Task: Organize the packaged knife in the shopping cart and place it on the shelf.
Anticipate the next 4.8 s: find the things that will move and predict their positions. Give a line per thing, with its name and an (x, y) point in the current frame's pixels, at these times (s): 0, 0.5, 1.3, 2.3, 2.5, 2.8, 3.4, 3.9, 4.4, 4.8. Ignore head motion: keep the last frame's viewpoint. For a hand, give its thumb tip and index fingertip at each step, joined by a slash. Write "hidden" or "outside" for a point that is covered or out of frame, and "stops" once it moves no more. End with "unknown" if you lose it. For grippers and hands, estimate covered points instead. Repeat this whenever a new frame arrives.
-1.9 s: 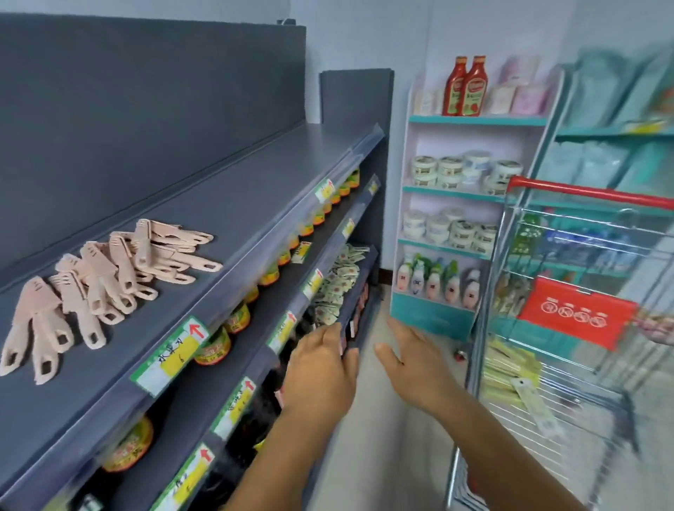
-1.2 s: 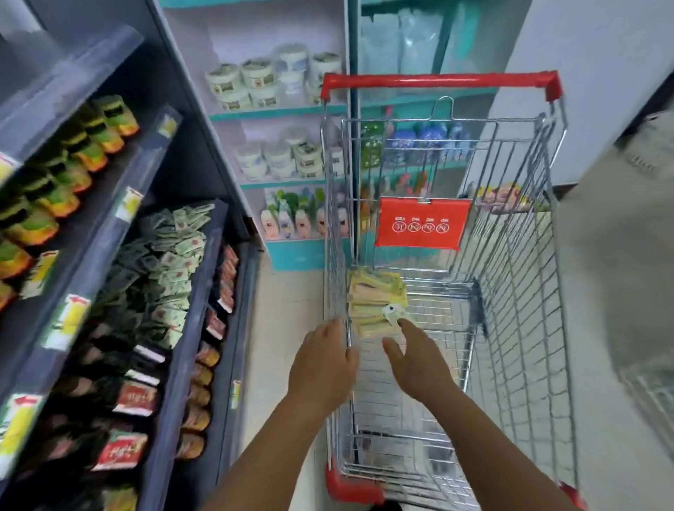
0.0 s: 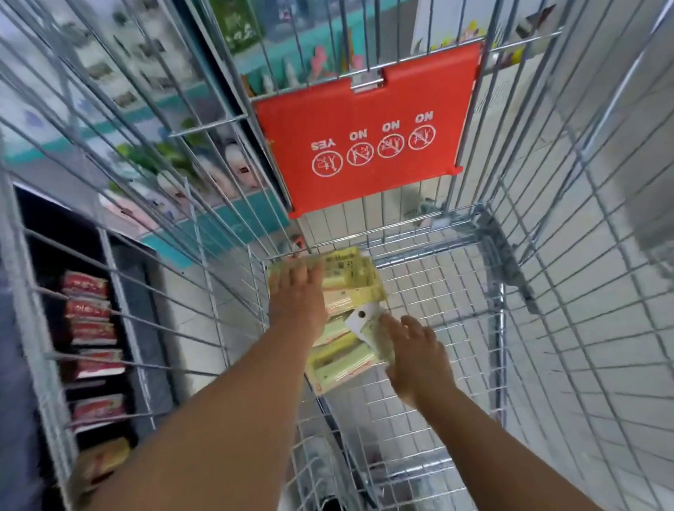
bunch of yellow knife packs: (342, 282) (368, 302) (362, 313) (380, 319) (391, 308) (267, 207) hidden hidden hidden hidden
white-backed knife packs: (373, 329) (419, 325) (387, 328) (432, 329) (474, 309) hidden hidden hidden hidden hidden
left hand: (319, 302)/(318, 249) (381, 325)/(340, 297) (372, 326)/(351, 323) (392, 330)/(385, 335) (414, 318)/(402, 325) (298, 240)/(236, 200) unknown
right hand: (392, 363)/(387, 307) (388, 337)/(437, 319) (372, 329)/(391, 312) (420, 348)/(417, 331) (452, 340)/(447, 314) (492, 245)/(556, 56) unknown

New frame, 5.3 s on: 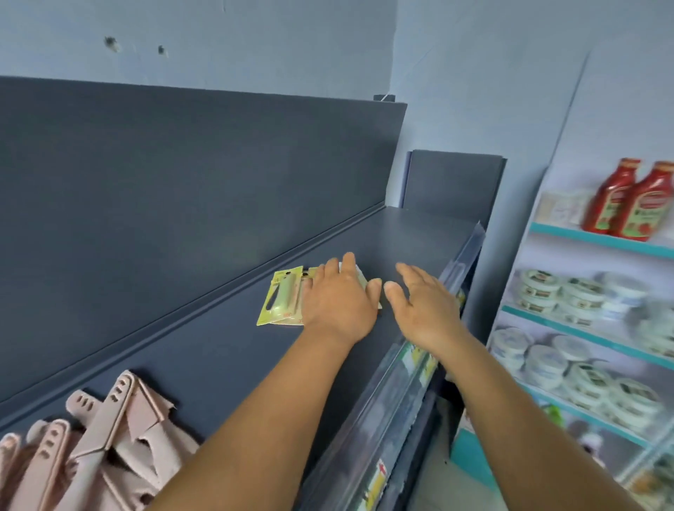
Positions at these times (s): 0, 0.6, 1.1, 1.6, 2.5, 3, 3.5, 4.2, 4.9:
left hand: (374, 273)/(348, 248) outside/(554, 464) outside outside outside outside outside outside outside
right hand: (389, 279)/(398, 258) outside/(633, 499) outside outside outside outside outside outside outside

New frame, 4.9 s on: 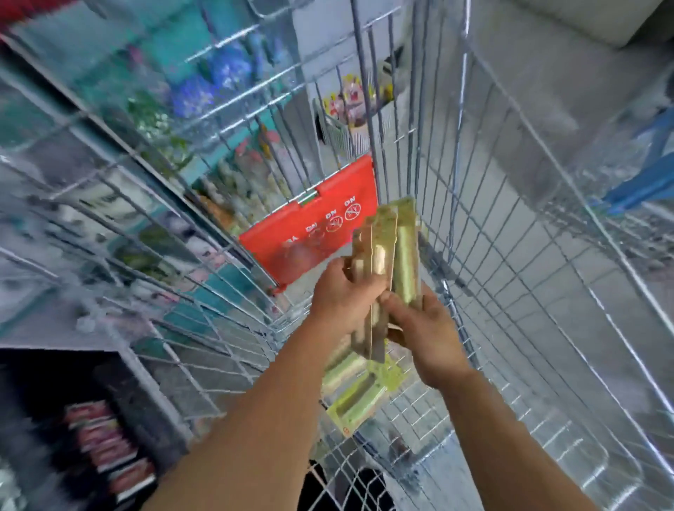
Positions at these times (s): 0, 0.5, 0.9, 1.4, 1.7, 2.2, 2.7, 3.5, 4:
bunch of cream knife packs: (373, 279) (102, 170) hidden hidden hidden hidden hidden hidden hidden
yellow-carded knife pack: (404, 263) (99, 57) hidden hidden hidden hidden hidden hidden hidden
left hand: (386, 275)/(378, 274) (83, 122)/(110, 145) unknown
right hand: (384, 294)/(380, 283) (100, 163)/(66, 156) unknown

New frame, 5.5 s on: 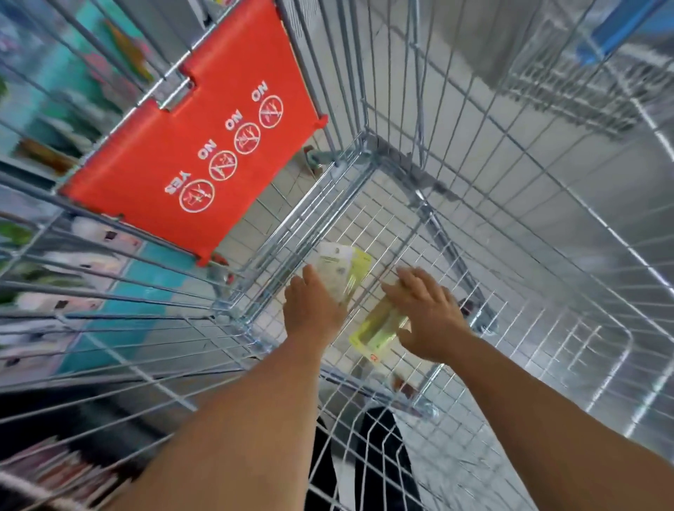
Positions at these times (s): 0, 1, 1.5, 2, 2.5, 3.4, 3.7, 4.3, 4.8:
packaged cream knife: (339, 274) (333, 254) (183, 59) hidden hidden hidden hidden hidden hidden
packaged green knife: (379, 327) (400, 248) outside hidden hidden hidden hidden hidden hidden
left hand: (346, 294)/(307, 261) (352, 272)/(312, 258) (252, 131)/(176, 110) unknown
right hand: (394, 322)/(382, 274) (390, 266)/(417, 242) (289, 129)/(358, 15) unknown

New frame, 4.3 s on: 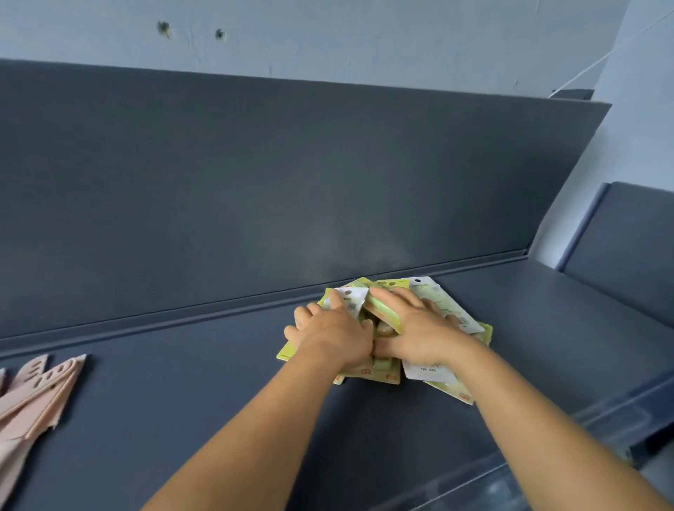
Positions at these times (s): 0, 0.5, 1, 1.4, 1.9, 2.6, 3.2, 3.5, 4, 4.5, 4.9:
packaged cream knife: (345, 306) (384, 289) (265, 350) (237, 378) (218, 372) (194, 362) (197, 357) (197, 363) stops
packaged green knife: (383, 309) (422, 294) (371, 280) (279, 356) (296, 349) (240, 352) (251, 349) stops
packaged green knife: hidden hidden (368, 324) (368, 324) (368, 324) (368, 324) (368, 324) (363, 329) (333, 330) (300, 334) (298, 336)
packaged green knife: hidden hidden (405, 331) (405, 331) (405, 331) (405, 331) (405, 331) (405, 331) (392, 323) (341, 331) (335, 327)
left hand: (366, 317)/(330, 284) (387, 303)/(372, 298) (256, 322)/(242, 310) (212, 361)/(219, 354) (221, 374)/(211, 357) (205, 368)/(201, 339) (239, 373)/(248, 336) (335, 357)/(331, 302) (341, 354)/(337, 322) (325, 352)/(315, 313) (312, 352)/(310, 315)
right hand: (370, 347)/(367, 286) (419, 310)/(417, 275) (390, 290)/(378, 277) (325, 346)/(277, 347) (284, 372)/(284, 363) (242, 372)/(230, 328) (279, 343)/(271, 302) (359, 327)/(352, 290) (371, 328)/(366, 311) (336, 349)/(329, 311) (337, 340)/(326, 305)

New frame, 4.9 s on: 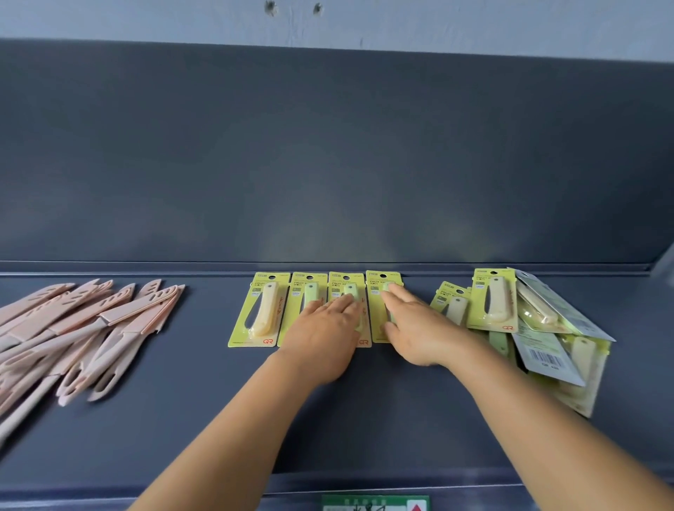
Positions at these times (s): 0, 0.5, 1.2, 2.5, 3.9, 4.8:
packaged cream knife: (453, 305) (461, 297) (433, 302) (427, 307) stops
packaged cream knife: (495, 299) (495, 299) (499, 295) (471, 307) stops
packaged green knife: hidden hidden hidden (519, 312) (541, 300) (541, 300)
packaged green knife: (546, 355) (546, 355) hidden hidden (628, 335) (582, 309)
packaged cream knife: (538, 306) (538, 306) (538, 306) (538, 306) (590, 299) (595, 299)
left hand: (358, 323)/(363, 289) (392, 319)/(396, 278) (462, 329)/(451, 305) (489, 329)/(482, 300) (598, 324)/(572, 296) (596, 344)/(581, 305)
right hand: (385, 317)/(381, 283) (414, 306)/(417, 278) (487, 323)/(461, 304) (513, 322)/(500, 292) (600, 313)/(594, 287) (622, 318)/(606, 296)

